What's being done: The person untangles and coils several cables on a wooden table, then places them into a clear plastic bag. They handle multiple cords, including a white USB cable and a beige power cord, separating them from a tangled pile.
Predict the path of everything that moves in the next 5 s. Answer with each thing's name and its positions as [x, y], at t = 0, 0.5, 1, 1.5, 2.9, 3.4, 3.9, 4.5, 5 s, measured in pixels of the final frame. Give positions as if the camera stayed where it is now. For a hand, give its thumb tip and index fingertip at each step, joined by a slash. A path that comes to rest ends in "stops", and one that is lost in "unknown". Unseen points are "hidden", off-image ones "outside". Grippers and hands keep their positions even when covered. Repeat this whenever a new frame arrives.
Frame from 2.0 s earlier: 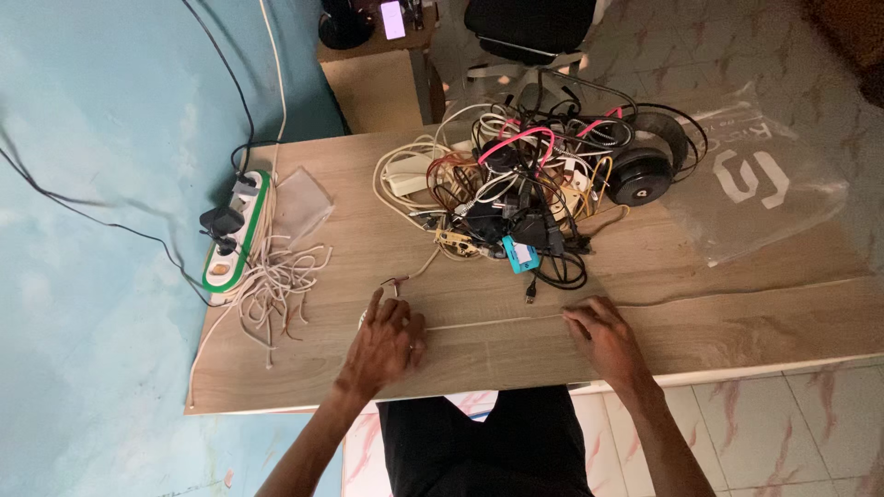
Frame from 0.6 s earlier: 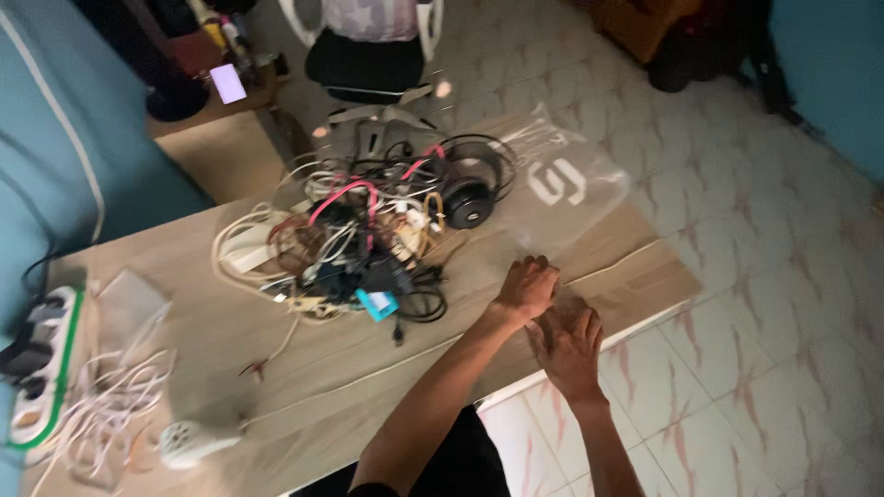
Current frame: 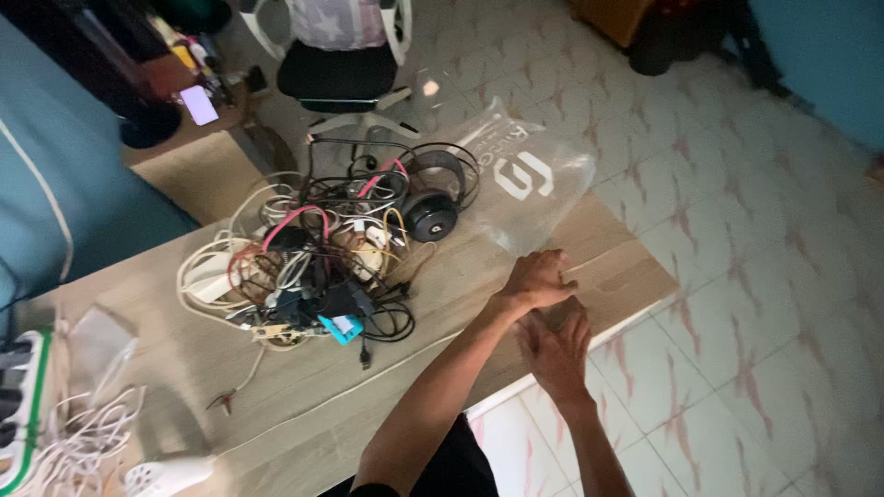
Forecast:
white curved plastic device with cord: [164, 476] [139, 488] [147, 481] [144, 473] [222, 467] [212, 444] [196, 455] [182, 478] [173, 482]
left hand: [578, 281]/[566, 269] [408, 259]/[399, 263] [236, 377]/[234, 380] [221, 431]/[220, 424] [220, 481]/[222, 447] [216, 420]/[219, 410] [214, 412]/[217, 405] [217, 441]/[218, 431] [196, 433]/[198, 426]
right hand: [515, 336]/[527, 310] [517, 323]/[522, 291] [525, 321]/[532, 289] [523, 317]/[527, 303] [526, 302]/[526, 302] [526, 291]/[519, 292] [519, 293]/[510, 309] [510, 297]/[511, 291] [489, 303]/[484, 289]

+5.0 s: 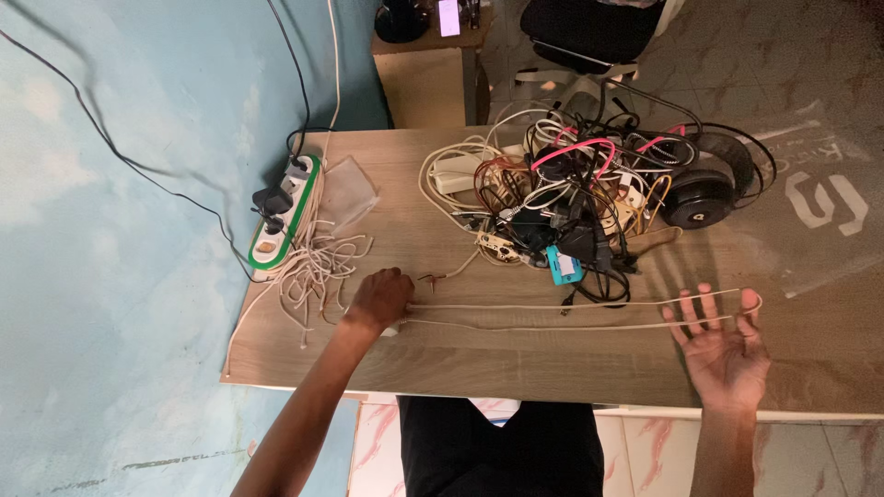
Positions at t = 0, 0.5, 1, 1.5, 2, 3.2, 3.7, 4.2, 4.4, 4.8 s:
white curved plastic device with cord: [391, 327] [389, 330] [396, 324] [374, 340] [377, 339] [358, 327] [357, 325] [353, 331] [353, 331] [404, 319]
left hand: [403, 301]/[404, 296] [402, 319]/[405, 307] [411, 313]/[412, 298] [400, 311]/[402, 309] [398, 310]/[391, 307] [404, 312]/[407, 311] [407, 316]/[411, 314] [400, 323]/[404, 321] [398, 326]/[400, 323] [396, 326]/[400, 274]
right hand: [740, 314]/[742, 297] [757, 313]/[752, 302] [733, 306]/[759, 276] [478, 304]/[472, 296] [436, 326]/[428, 314] [541, 333]/[546, 330] [522, 275]/[510, 262] [496, 277]/[490, 253] [483, 279]/[473, 263] [431, 319]/[425, 309]

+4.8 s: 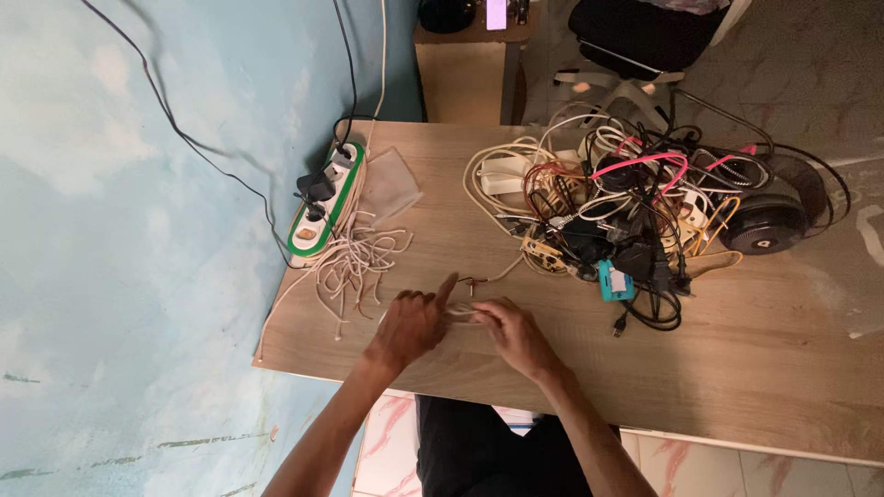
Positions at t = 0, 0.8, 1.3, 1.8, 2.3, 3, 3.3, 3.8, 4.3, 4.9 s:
white curved plastic device with cord: [449, 316] [391, 324] [393, 323] [398, 319] [398, 323] [501, 337] [511, 335] [503, 344] [485, 337] [422, 328]
left hand: [440, 322]/[449, 270] [438, 319]/[439, 320] [444, 322]/[454, 298] [445, 320]/[445, 318] [450, 320]/[447, 318] [540, 275]/[556, 291] [542, 278]/[563, 304] [510, 275]/[514, 299] [477, 272]/[487, 296] [403, 263]/[412, 286]
right hand: [477, 318]/[470, 307] [489, 321]/[489, 314] [495, 320]/[494, 312] [499, 338]/[495, 318] [503, 331]/[498, 321] [564, 274]/[555, 264] [573, 265]/[564, 260] [532, 237]/[517, 224] [475, 235]/[481, 242] [407, 211]/[403, 225]

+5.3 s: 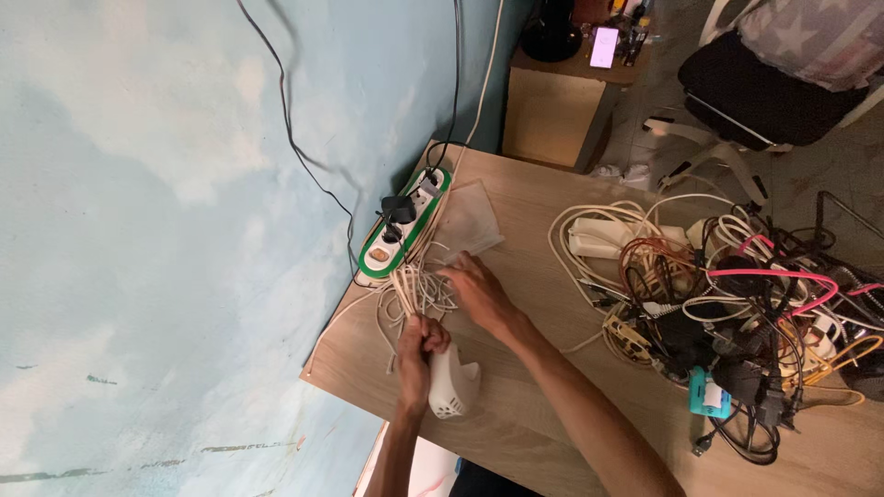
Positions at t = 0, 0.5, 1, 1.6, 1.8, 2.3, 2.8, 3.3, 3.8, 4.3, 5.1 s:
white curved plastic device with cord: [450, 381] [449, 386] [442, 386] [440, 389] [447, 390] [484, 386] [494, 389] [504, 388] [506, 387] [509, 391] [512, 393]
short white tie wire: [445, 275] [472, 280] [476, 269] [462, 268] [472, 268] [499, 294] [504, 302] [527, 297] [536, 299] [529, 304] [555, 322]
left hand: [411, 318]/[427, 339] [419, 316]/[429, 341] [412, 315]/[422, 340] [417, 315]/[423, 340] [430, 312]/[435, 337] [496, 310]/[490, 334] [514, 312]/[512, 334] [530, 317]/[538, 313] [532, 310]/[533, 299] [532, 309]/[533, 310] [547, 324]/[548, 325]
right hand: [456, 285]/[444, 277] [469, 275]/[469, 273] [466, 267]/[467, 258] [469, 273]/[473, 270] [478, 273]/[480, 269] [504, 301]/[500, 302] [528, 312]/[520, 319] [544, 307]/[540, 317] [547, 309]/[542, 321] [543, 314]/[543, 329] [588, 334]/[587, 327]

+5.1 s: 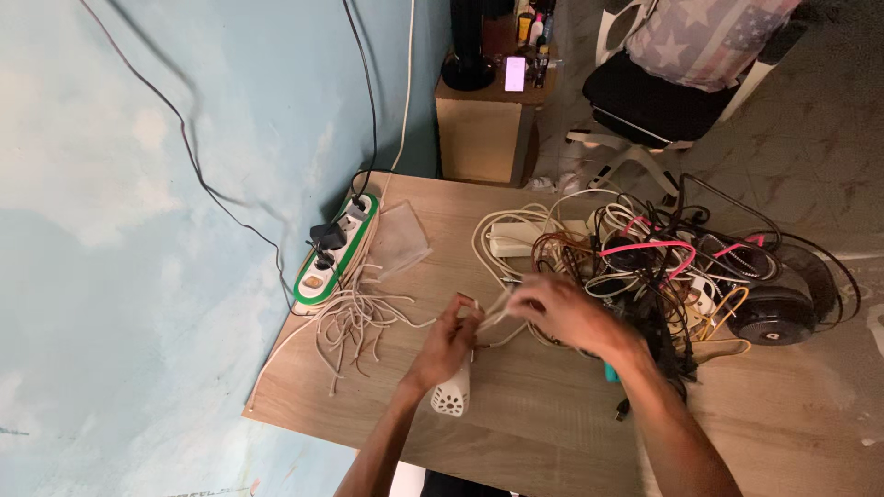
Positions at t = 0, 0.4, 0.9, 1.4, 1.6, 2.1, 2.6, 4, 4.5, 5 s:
white curved plastic device with cord: [452, 387] [453, 386] [470, 379] [479, 394] [479, 393] [478, 392] [480, 397] [486, 390] [491, 390] [493, 389]
left hand: [476, 317]/[478, 318] [478, 319]/[481, 321] [471, 303]/[470, 307] [474, 313]/[475, 315] [473, 312]/[473, 315] [475, 314]/[475, 316] [475, 319]/[477, 319] [473, 302]/[473, 303] stops
right hand: [512, 319]/[512, 314] [506, 308]/[490, 303] [488, 315]/[491, 313] [501, 294]/[498, 290] [513, 310]/[510, 304] [496, 331]/[500, 327] [490, 311]/[493, 304] [484, 318]/[483, 308] [489, 311]/[488, 301] [492, 304]/[491, 295]

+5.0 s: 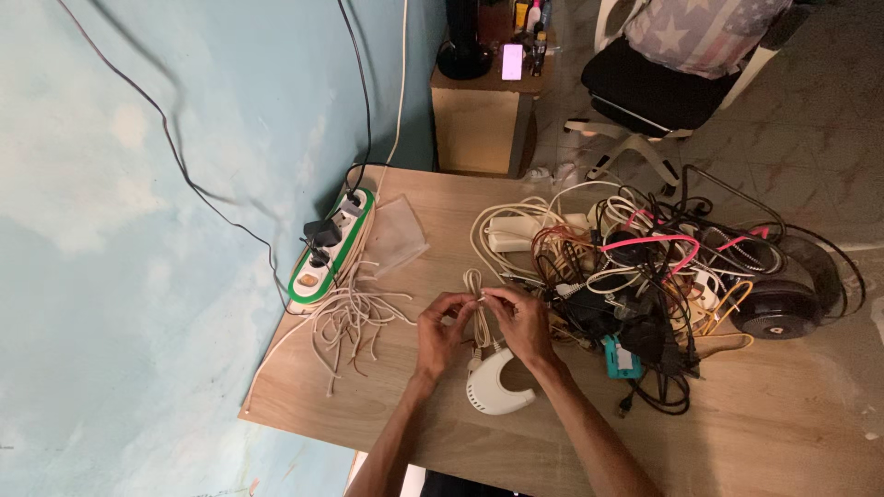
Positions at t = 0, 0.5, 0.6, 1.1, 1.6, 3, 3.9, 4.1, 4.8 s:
white curved plastic device with cord: [490, 387] [492, 389] [492, 389] [495, 394] [492, 395] [494, 388] [496, 405] [497, 405] [501, 397]
short white tie wire: [479, 301] [477, 300] [478, 302] [482, 307] [479, 306] [491, 302] [490, 321] stops
left hand: [474, 307]/[474, 297] [476, 309]/[473, 294] [477, 310]/[474, 296] [478, 315]/[481, 304] [475, 311]/[478, 305] [482, 303]/[485, 293] [477, 323]/[490, 314] [475, 328]/[490, 314] [480, 315]/[486, 314]
right hand: [487, 300]/[485, 291] [486, 304]/[482, 296] [487, 305]/[483, 299] [487, 311]/[485, 297] [482, 312]/[481, 305] [494, 312]/[495, 306] [496, 336]/[494, 328] [499, 338]/[495, 330] [496, 323]/[501, 316]

